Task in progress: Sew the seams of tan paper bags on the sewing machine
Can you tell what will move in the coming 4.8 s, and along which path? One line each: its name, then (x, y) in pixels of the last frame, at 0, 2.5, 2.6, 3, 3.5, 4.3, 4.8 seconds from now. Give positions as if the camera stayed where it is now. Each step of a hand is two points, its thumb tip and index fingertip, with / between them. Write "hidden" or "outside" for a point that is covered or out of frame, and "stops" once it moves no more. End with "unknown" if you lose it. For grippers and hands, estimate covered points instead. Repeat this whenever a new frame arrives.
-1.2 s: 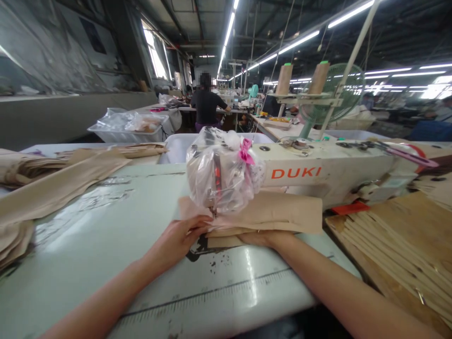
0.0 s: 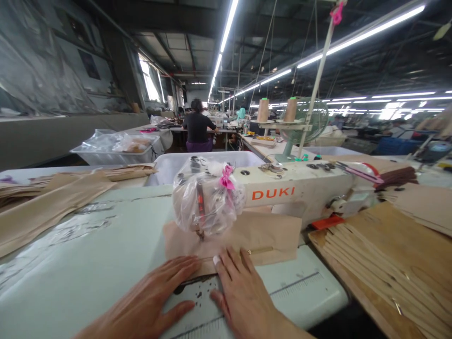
tan bag panel with zipper: (240, 240) (231, 236) (231, 235) (231, 235) (232, 233) (244, 227) (246, 226)
left hand: (187, 302)/(200, 263) (199, 286)/(204, 247) (200, 286)/(205, 246) (200, 286)/(204, 247) (199, 285)/(204, 248) (199, 283)/(203, 245) (199, 280)/(206, 244)
right hand: (215, 283)/(216, 263) (376, 184)/(355, 183) unknown

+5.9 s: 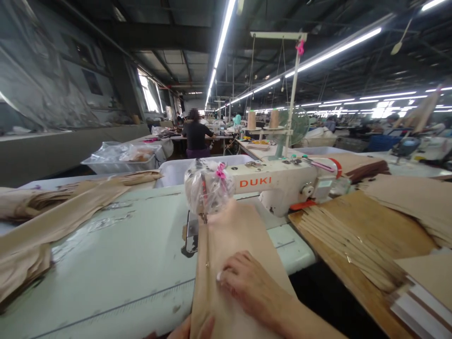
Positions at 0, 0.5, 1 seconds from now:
right hand: (221, 289)/(219, 291) (223, 289)/(220, 267) (231, 278)/(225, 292)

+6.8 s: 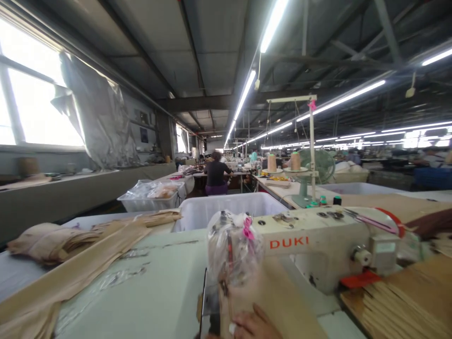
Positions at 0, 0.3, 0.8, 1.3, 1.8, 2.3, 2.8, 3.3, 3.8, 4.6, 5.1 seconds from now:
tan bag panel with zipper: (259, 297) (264, 308) (264, 304) (263, 301) (262, 296) (257, 296) (257, 293) (256, 289) (255, 287) (254, 290) (256, 303)

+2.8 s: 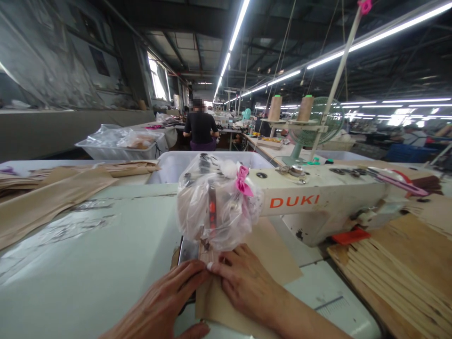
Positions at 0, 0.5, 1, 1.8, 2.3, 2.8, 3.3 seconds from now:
tan bag panel with zipper: (244, 252) (243, 249) (243, 248) (241, 250) (241, 261) (237, 320) (243, 311)
left hand: (200, 322)/(211, 272) (206, 313)/(212, 263) (215, 307)/(215, 261) (207, 307)/(216, 258) (208, 299)/(217, 260) (198, 292)/(203, 271) (205, 281)/(202, 289)
right hand: (221, 277)/(205, 268) (223, 271)/(205, 263) (228, 267)/(207, 258) (228, 262)/(209, 255) (225, 245)/(219, 240) (229, 264)/(229, 252) (219, 273)/(213, 258)

